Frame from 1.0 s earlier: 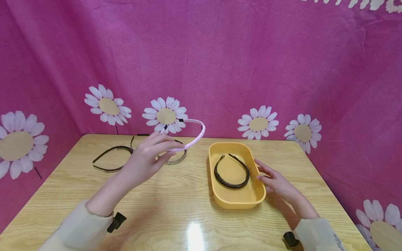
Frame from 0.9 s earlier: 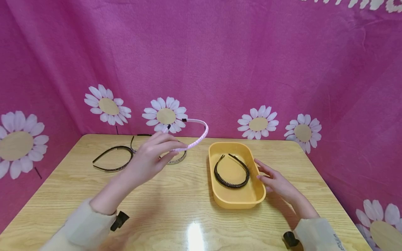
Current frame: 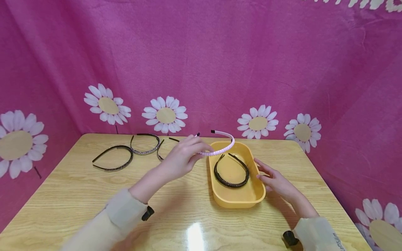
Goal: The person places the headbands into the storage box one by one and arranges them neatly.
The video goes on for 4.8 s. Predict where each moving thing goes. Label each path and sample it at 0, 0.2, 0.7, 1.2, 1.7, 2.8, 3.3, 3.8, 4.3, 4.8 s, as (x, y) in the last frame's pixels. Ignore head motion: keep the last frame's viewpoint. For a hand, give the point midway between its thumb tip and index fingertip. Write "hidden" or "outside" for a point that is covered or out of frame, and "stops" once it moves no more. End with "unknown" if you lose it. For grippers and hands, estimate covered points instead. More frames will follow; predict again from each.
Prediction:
pink headband: (223, 150) (226, 153) (217, 154) (214, 160) (215, 154) (227, 151) (237, 162) (242, 170) (241, 178) (239, 181)
left hand: (211, 152) (214, 154) (215, 158) (211, 159) (205, 157) (216, 157) (227, 163) (232, 171) (232, 176) (231, 178)

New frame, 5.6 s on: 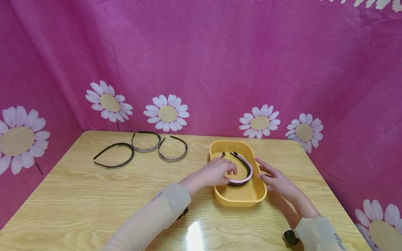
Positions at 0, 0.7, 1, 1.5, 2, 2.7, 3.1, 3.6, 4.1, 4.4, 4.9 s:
left hand: (232, 175) (227, 166) (219, 164) (201, 160) (182, 157) (174, 158) (176, 160) stops

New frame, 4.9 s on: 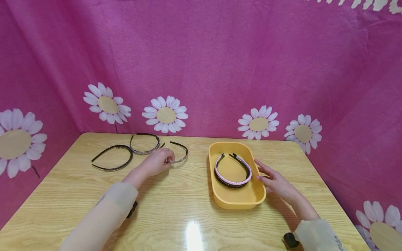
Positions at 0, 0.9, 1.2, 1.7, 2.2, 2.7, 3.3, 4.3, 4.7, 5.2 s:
rhinestone headband: (177, 161) (180, 158) (184, 156) (193, 154) (203, 156) (220, 162) (233, 167) (237, 180) stops
left hand: (177, 162) (178, 159) (181, 156) (188, 156) (197, 157) (210, 162) (224, 166) (232, 178) stops

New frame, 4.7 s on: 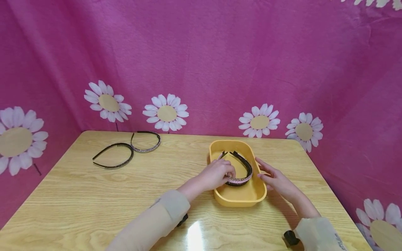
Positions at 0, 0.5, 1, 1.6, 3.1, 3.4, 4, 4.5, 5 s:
left hand: (233, 177) (232, 177) (232, 172) (213, 159) (137, 158) (134, 159) (135, 159) (137, 159) (134, 162)

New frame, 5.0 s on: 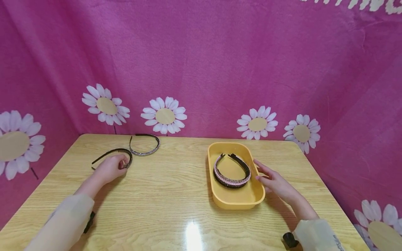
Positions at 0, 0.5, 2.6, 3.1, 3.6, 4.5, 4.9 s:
black beaded headband: (131, 159) (130, 162) (161, 149) (170, 148) (182, 143) (217, 145) (233, 154)
left hand: (133, 164) (131, 167) (152, 157) (162, 155) (172, 151) (202, 150) (216, 158)

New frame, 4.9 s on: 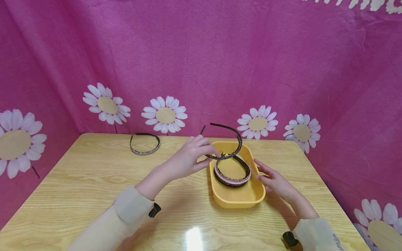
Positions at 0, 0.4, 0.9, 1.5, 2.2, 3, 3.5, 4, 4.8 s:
black beaded headband: (233, 153) (236, 164) (238, 171) (238, 176) (237, 179) stops
left hand: (217, 157) (222, 163) (227, 169) (229, 173) (229, 175) (225, 170) (216, 164) (194, 157) (164, 152)

